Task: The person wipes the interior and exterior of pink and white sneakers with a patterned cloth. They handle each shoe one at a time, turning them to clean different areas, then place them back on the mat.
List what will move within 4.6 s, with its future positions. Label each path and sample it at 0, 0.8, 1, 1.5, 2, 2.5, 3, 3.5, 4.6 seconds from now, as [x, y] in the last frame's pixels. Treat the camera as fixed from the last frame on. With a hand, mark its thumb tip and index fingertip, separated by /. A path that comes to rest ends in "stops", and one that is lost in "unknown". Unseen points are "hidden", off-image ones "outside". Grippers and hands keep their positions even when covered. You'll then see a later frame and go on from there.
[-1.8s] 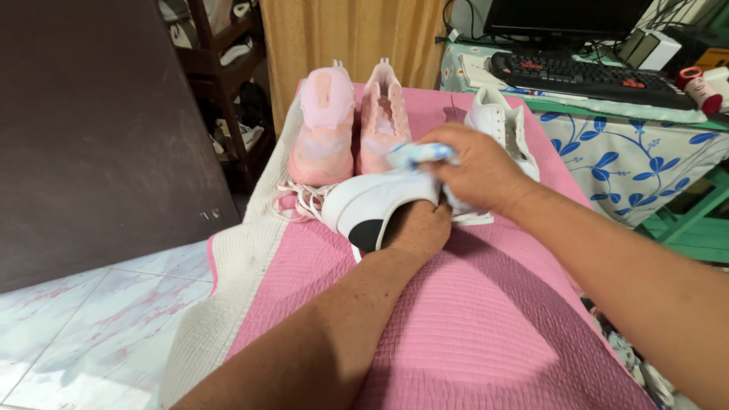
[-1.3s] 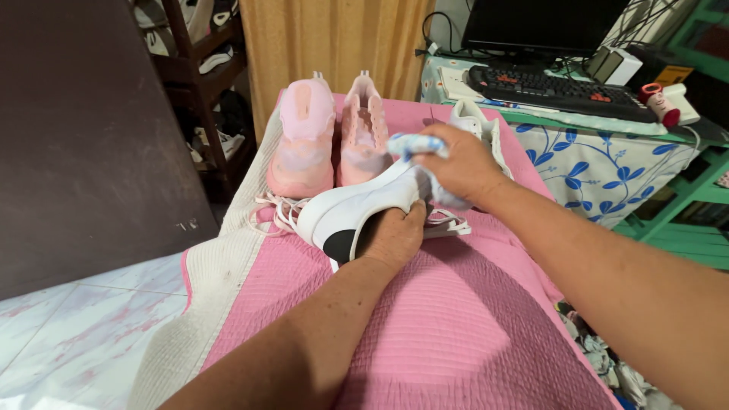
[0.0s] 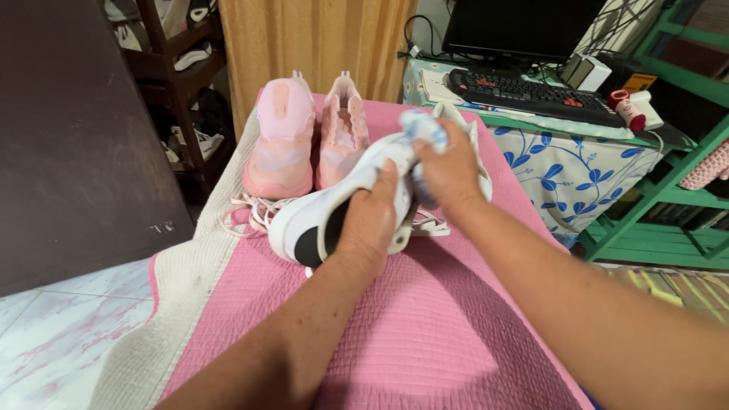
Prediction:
white sneaker with black heel patch: [347, 196] [338, 201] [348, 205] [347, 205] [344, 199] [345, 199] [340, 216] [348, 208] [346, 207]
blue and white patterned cloth: [425, 137] [389, 178] [427, 153] [436, 170] [391, 211] [393, 216] [370, 171] [393, 163] [388, 162]
left hand: [387, 167]/[405, 177] [355, 159]/[393, 172] [353, 163]/[401, 171] [352, 166]/[400, 171] [343, 160]/[398, 175] [349, 161]/[400, 173] [389, 191]/[398, 207] [392, 203]/[402, 204] [393, 206]/[402, 209]
right hand: [418, 142]/[428, 124] [388, 185]/[378, 166] [422, 154]/[428, 136] [434, 171]/[447, 144] [400, 224]/[386, 199] [399, 232]/[388, 202] [374, 188]/[368, 169] [403, 172]/[389, 156] [405, 171]/[381, 156]

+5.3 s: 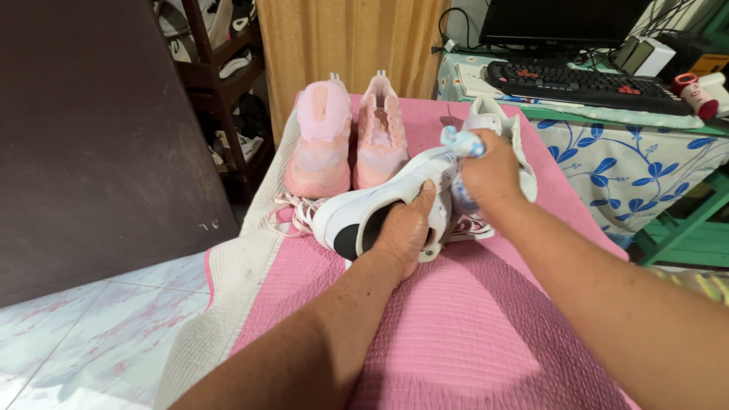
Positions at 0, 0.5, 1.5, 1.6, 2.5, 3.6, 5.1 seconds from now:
white sneaker with black heel patch: [390, 198] [386, 200] [410, 199] [410, 192] [396, 195] [408, 190] [394, 207]
blue and white patterned cloth: [460, 150] [438, 148] [453, 172] [455, 169] [426, 177] [465, 173] [466, 152]
left hand: [431, 181]/[445, 192] [436, 192]/[446, 205] [451, 221]/[449, 209] [453, 222]/[451, 207] [448, 219]/[444, 207] [458, 203]/[453, 196] [384, 157]/[440, 165]
right hand: [465, 153]/[463, 138] [452, 158]/[429, 143] [461, 189]/[440, 161] [468, 189]/[446, 162] [429, 190]/[411, 171] [480, 183]/[465, 164] [469, 159]/[475, 132]

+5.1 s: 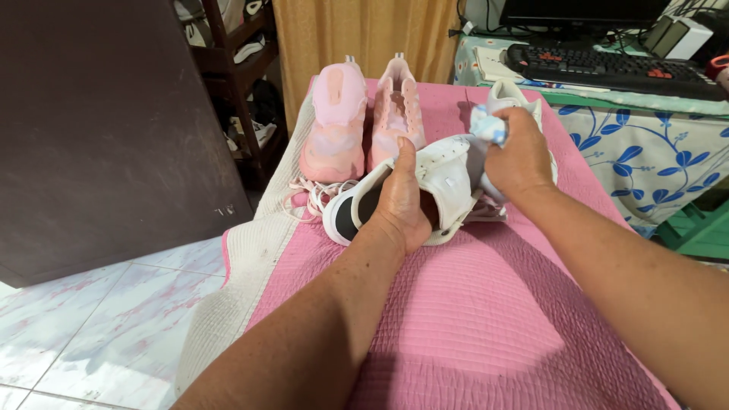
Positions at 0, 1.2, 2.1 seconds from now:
white sneaker with black heel patch: [410, 188] [411, 183] [448, 176]
blue and white patterned cloth: [485, 132] [483, 175] [497, 122]
left hand: [400, 137]/[458, 145] [460, 145]/[475, 167] [456, 149]/[442, 135]
right hand: [489, 140]/[496, 112] [486, 181]/[482, 165] [505, 126]/[496, 106]

